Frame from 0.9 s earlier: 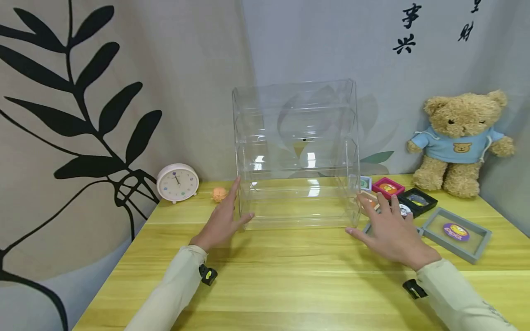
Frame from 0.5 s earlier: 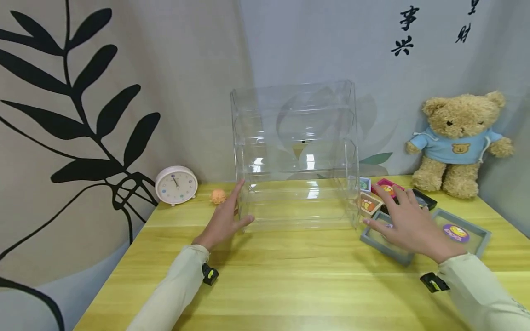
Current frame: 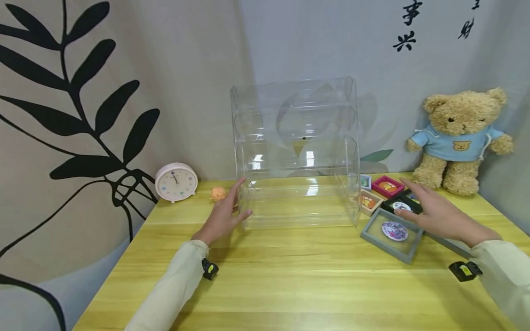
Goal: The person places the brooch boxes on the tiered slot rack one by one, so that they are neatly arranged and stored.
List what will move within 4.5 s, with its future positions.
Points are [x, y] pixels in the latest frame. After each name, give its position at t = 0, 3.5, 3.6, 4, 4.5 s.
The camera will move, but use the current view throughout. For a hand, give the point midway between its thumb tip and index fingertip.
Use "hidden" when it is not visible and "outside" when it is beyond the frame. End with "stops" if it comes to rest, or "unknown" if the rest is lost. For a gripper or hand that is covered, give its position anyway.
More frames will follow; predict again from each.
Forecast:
gray brooch box with yellow and purple badge: [455, 236] hidden [437, 183] [421, 167] [395, 145]

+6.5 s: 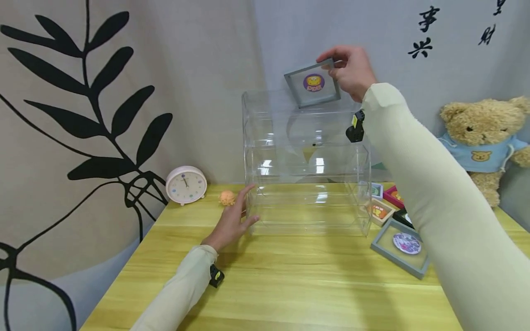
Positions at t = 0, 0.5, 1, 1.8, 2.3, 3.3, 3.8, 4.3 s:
gray brooch box with yellow and purple badge: [313, 84] [298, 91] [289, 92] [271, 92] stops
right hand: [320, 68] [307, 75] [299, 75] [281, 84] [305, 102] [390, 201] [409, 223] [414, 231]

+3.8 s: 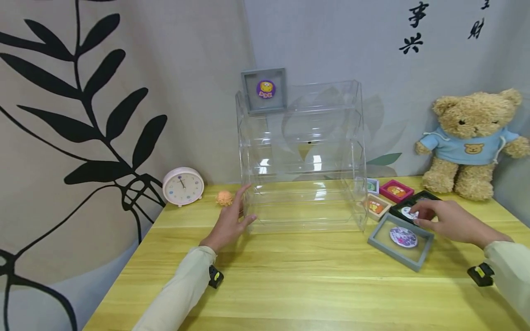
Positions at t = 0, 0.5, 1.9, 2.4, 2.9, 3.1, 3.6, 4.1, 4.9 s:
gray brooch box with purple and white badge: [402, 240] [401, 239] [399, 231] [397, 226] [396, 221] [395, 216] [400, 199] [390, 168] [349, 108]

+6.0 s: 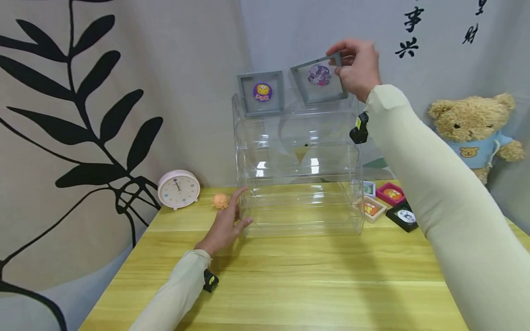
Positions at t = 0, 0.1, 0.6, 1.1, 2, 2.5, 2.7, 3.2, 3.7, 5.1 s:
gray brooch box with purple and white badge: [319, 78] [317, 79] [312, 79] [309, 83] [315, 89] stops
right hand: [327, 62] [326, 63] [319, 63] [317, 66] [327, 71] [326, 73] [327, 78] [348, 91] [388, 122] [425, 205]

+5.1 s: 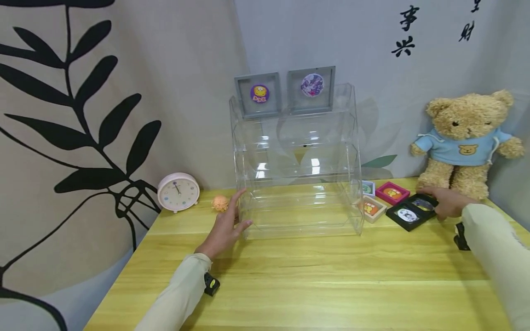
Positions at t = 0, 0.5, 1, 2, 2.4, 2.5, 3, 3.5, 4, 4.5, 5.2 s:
black brooch box with blue and yellow brooch: [422, 205] [427, 207] [432, 209] [430, 190] [419, 181] [416, 179] [405, 170] [386, 159] [350, 144] [321, 135] [298, 119]

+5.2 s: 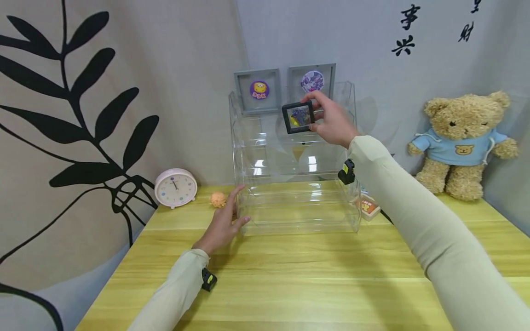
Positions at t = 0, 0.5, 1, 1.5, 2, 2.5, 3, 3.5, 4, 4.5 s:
black brooch box with blue and yellow brooch: [298, 117] [287, 123] [276, 125] [272, 128] stops
right hand: [301, 117] [289, 119] [275, 119] [271, 122] [270, 122] [303, 123] [364, 153] [390, 194] [393, 211] [400, 222]

